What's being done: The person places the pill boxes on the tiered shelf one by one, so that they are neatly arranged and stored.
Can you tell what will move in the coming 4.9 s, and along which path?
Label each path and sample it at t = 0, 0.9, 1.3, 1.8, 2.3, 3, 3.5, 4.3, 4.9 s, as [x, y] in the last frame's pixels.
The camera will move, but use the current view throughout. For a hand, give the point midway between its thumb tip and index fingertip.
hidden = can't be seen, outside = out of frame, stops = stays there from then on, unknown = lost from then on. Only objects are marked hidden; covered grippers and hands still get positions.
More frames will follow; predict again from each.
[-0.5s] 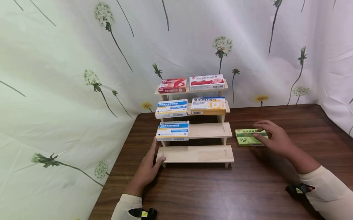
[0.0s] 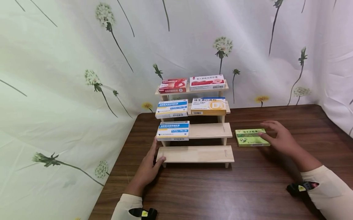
green pill box: [253, 137] [253, 137] [253, 137] [253, 137] [253, 138] [253, 137] [253, 136] [254, 134] [255, 128]
right hand: [252, 129] [251, 134] [251, 137] [250, 139] [251, 139] [252, 139] [252, 139] [252, 136] [253, 131]

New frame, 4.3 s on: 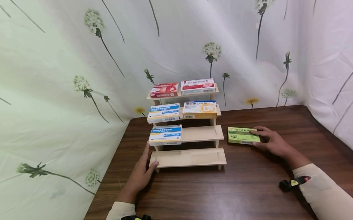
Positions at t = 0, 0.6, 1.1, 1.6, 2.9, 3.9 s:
green pill box: [244, 136] [244, 130] [247, 127] [249, 123] [225, 133] [209, 133]
right hand: [243, 137] [244, 132] [247, 129] [249, 126] [226, 135] [211, 134]

